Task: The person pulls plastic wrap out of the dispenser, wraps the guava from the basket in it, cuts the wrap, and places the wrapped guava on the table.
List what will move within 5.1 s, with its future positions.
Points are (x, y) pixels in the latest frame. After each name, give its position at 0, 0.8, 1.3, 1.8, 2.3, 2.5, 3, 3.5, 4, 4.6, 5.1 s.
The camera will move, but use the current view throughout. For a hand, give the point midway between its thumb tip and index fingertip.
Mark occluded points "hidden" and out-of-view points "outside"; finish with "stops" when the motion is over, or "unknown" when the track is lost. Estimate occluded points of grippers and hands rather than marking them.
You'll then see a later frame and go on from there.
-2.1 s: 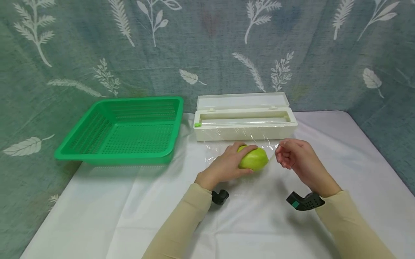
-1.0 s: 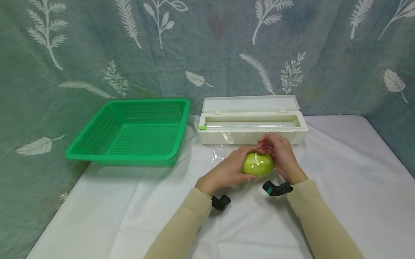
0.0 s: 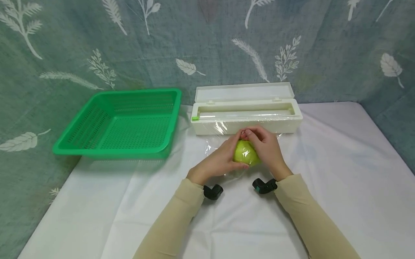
green guava: (246, 152) (248, 153) (245, 151) (240, 149) stops
clear plastic wrap sheet: (243, 143) (244, 143) (244, 143) (239, 143) (236, 143) (237, 143) (235, 143) (235, 143) (233, 143) (239, 142) (240, 143)
left hand: (240, 147) (242, 152) (240, 152) (235, 152) (220, 159) (219, 170) (213, 160) (208, 157) (205, 149) (226, 138) (227, 136)
right hand: (237, 132) (245, 128) (233, 136) (224, 145) stops

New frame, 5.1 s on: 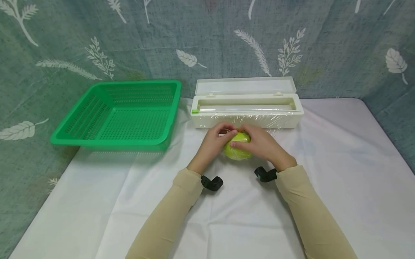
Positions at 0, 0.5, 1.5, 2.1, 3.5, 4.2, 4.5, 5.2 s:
left hand: (228, 130) (226, 134) (230, 144) (232, 141) (236, 141) (237, 139) (233, 134) (229, 129)
right hand: (225, 139) (226, 135) (236, 142) (233, 152) (236, 133) (231, 135) (228, 140) (227, 139)

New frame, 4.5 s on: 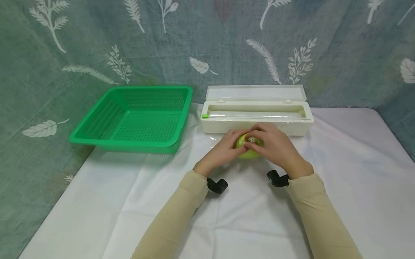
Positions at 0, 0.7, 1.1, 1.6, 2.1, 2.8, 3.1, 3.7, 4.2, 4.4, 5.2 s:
small green slide cutter: (205, 116) (205, 116) (205, 116) (206, 116) (206, 116) (207, 116) (209, 116) (209, 116) (210, 116) (211, 116) (215, 116)
left hand: (242, 138) (238, 133) (232, 128) (206, 116) (206, 111) (204, 112) stops

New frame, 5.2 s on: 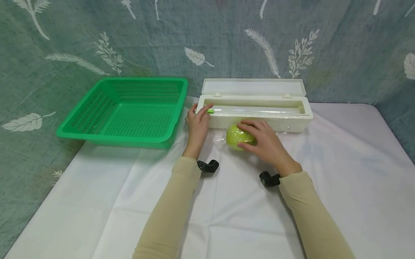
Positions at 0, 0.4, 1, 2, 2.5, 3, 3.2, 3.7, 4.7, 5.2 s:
small green slide cutter: (211, 111) (210, 111) (211, 111) (217, 111) (218, 111) (220, 112) (221, 112) (222, 112) (225, 112) (227, 112)
left hand: (202, 109) (200, 112) (202, 111) (204, 112) (206, 112) (209, 112) (209, 112) (211, 113) (219, 115) (222, 116)

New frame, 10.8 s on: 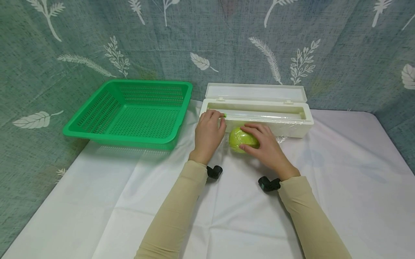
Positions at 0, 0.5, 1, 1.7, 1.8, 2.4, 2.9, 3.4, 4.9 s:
small green slide cutter: (223, 116) (222, 115) (221, 115) (222, 115) (222, 115) (227, 116) (231, 116) (235, 116) (237, 116)
left hand: (215, 118) (214, 118) (212, 118) (213, 118) (214, 118) (220, 119) (224, 120) (228, 120) (240, 133)

